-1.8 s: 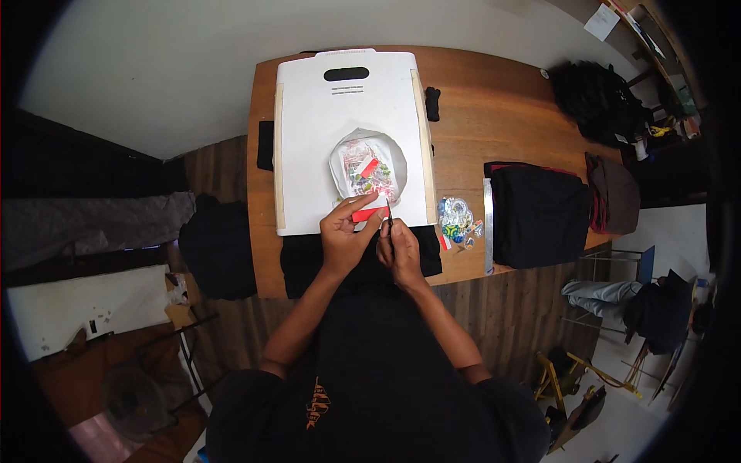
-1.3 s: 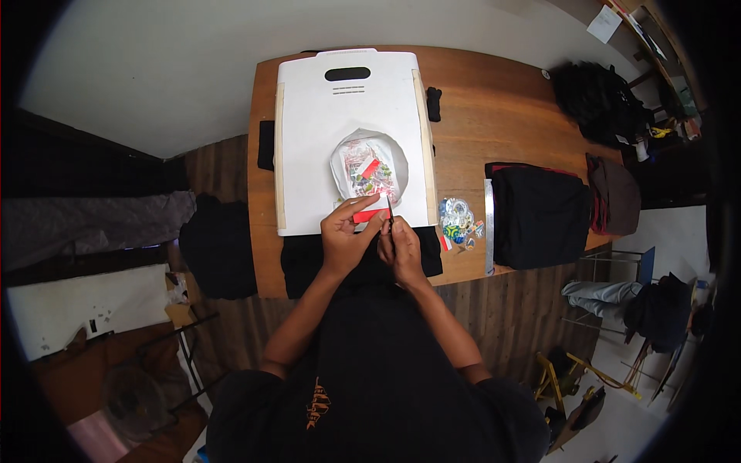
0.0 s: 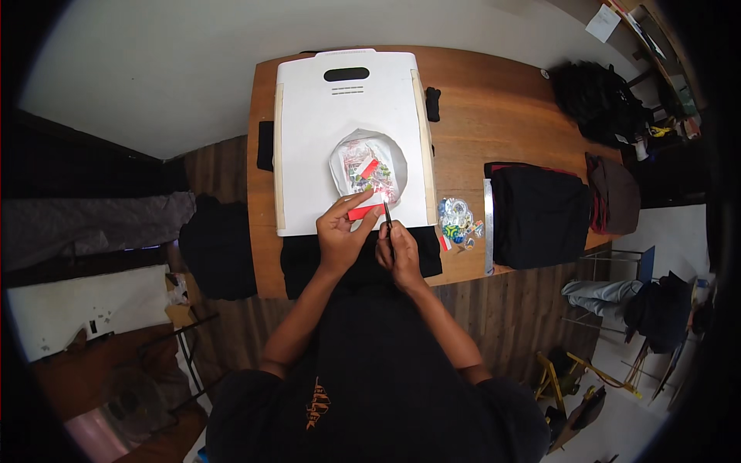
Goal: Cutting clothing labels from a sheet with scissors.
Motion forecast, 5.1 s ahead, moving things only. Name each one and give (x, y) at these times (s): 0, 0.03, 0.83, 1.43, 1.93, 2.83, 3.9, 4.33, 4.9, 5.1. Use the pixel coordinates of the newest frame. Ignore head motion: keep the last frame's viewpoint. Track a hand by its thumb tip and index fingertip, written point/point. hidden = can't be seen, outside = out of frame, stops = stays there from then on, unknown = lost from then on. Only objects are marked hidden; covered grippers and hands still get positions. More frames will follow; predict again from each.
red and white flag label: (366, 208) (366, 208) (363, 206) (366, 209) (366, 215) (382, 206) (379, 193) stops
black thread snips: (388, 220) (388, 220) (396, 216) (407, 189) (410, 207) (413, 202) (401, 214) stops
right hand: (392, 222)/(376, 235) (392, 223)/(376, 237) (400, 217)/(379, 225) (400, 190)/(382, 185) (379, 205)/(378, 199) (389, 207)/(387, 208) (404, 222)/(386, 230) stops

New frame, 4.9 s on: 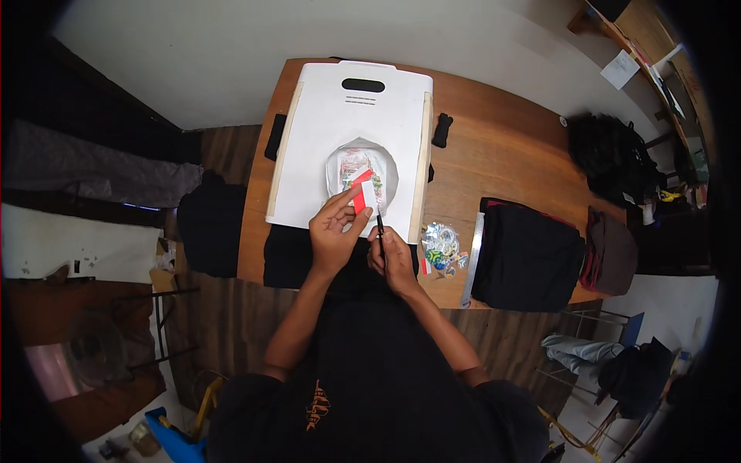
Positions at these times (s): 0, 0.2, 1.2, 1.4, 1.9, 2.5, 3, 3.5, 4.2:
red and white flag label: (365, 199) (365, 200) (367, 201) (367, 201) (368, 201) (368, 202) (369, 204) (371, 206) (376, 210)
left hand: (363, 208)/(355, 183) (363, 208)/(355, 183) (365, 210)/(356, 184) (366, 211)/(357, 185) (368, 209)/(358, 182) (369, 212)/(360, 183) (367, 214)/(358, 187) (369, 217)/(361, 189) (374, 222)/(367, 193)

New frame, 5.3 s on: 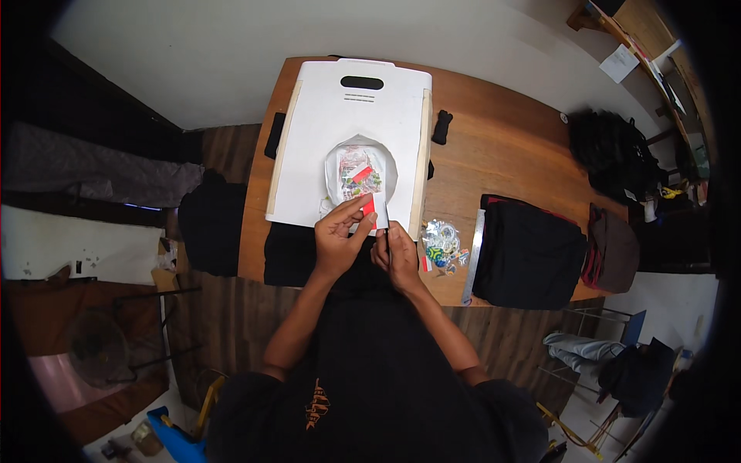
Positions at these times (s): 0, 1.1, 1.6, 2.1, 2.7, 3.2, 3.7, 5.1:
red and white flag label: (375, 211) (374, 212) (374, 212) (376, 213) (373, 210) (372, 208) (365, 197) (365, 197)
left hand: (368, 215)/(364, 191) (368, 217)/(364, 192) (368, 217)/(363, 194) (369, 221)/(365, 199) (367, 218)/(362, 196) (366, 214)/(361, 193) (364, 208)/(354, 180) (365, 208)/(354, 180)

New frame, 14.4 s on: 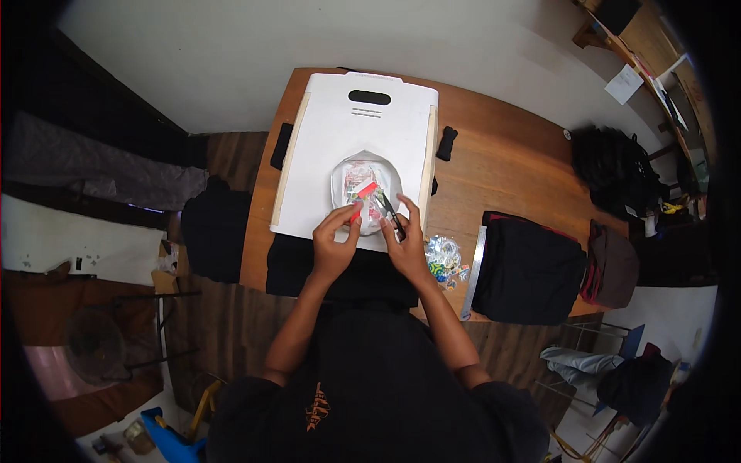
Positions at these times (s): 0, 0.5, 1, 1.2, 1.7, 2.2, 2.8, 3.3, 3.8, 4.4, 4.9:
red and white flag label: (358, 214) hidden hidden hidden hidden (360, 215) (384, 233) (436, 244) (447, 238) stops
black thread snips: (393, 218) (399, 225) (399, 224) (396, 223) (396, 221) (398, 219) (410, 226) (459, 248) (461, 268) (402, 314) (424, 324)
left hand: (352, 215)/(350, 198) (359, 228)/(384, 210) (357, 219)/(382, 196) (354, 214)/(372, 187) (357, 217)/(378, 190) (355, 214)/(370, 182) (374, 240)/(373, 207) (372, 272)/(377, 251) (326, 271)/(321, 276) (358, 303)/(368, 287) (370, 310)/(383, 295)
right hand: (382, 219)/(396, 192) (401, 213)/(390, 225) (403, 210)/(389, 220) (396, 213)/(386, 220) (386, 225)/(399, 213) (389, 226)/(401, 216) (384, 229)/(385, 228) (442, 240)/(439, 243) (452, 256)/(449, 259) (400, 313)/(399, 294) (419, 323)/(421, 314)

